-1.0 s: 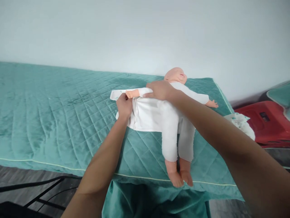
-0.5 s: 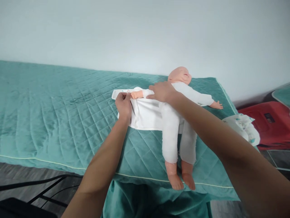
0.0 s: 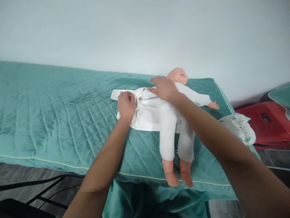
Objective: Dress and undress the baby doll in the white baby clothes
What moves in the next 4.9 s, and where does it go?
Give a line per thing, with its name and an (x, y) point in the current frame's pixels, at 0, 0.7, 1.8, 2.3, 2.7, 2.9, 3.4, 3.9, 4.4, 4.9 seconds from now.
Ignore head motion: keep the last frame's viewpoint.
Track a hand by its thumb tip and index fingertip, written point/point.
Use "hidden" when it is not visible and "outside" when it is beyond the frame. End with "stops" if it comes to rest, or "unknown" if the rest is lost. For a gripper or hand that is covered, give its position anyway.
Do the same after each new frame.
baby doll: (176, 113) (178, 109) hidden (168, 111) (170, 110) (164, 109) (162, 109) (162, 109) stops
white printed baby shirt: (148, 113) (150, 112) (159, 101) (160, 104) (157, 101) (155, 98) (181, 114) (178, 113) (183, 110) (183, 112)
left hand: (133, 95)/(132, 95) (141, 91)/(140, 94) (176, 114)/(175, 113) (157, 121)/(156, 122) (188, 89)/(191, 83) (193, 97)/(196, 93) (188, 93)/(192, 91) (186, 99)/(187, 97) (187, 100)/(184, 99) (187, 99)/(184, 96)
right hand: (149, 88)/(152, 83) (195, 91)/(196, 88) unknown

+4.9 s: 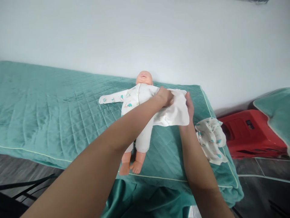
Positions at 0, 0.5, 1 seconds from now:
white printed baby shirt: (161, 114) (147, 103) (141, 105)
left hand: (170, 103)/(169, 101) (157, 91)/(155, 89) (152, 87)/(156, 83)
right hand: (186, 92)/(169, 90) (152, 114)/(149, 96) (149, 118)/(142, 108)

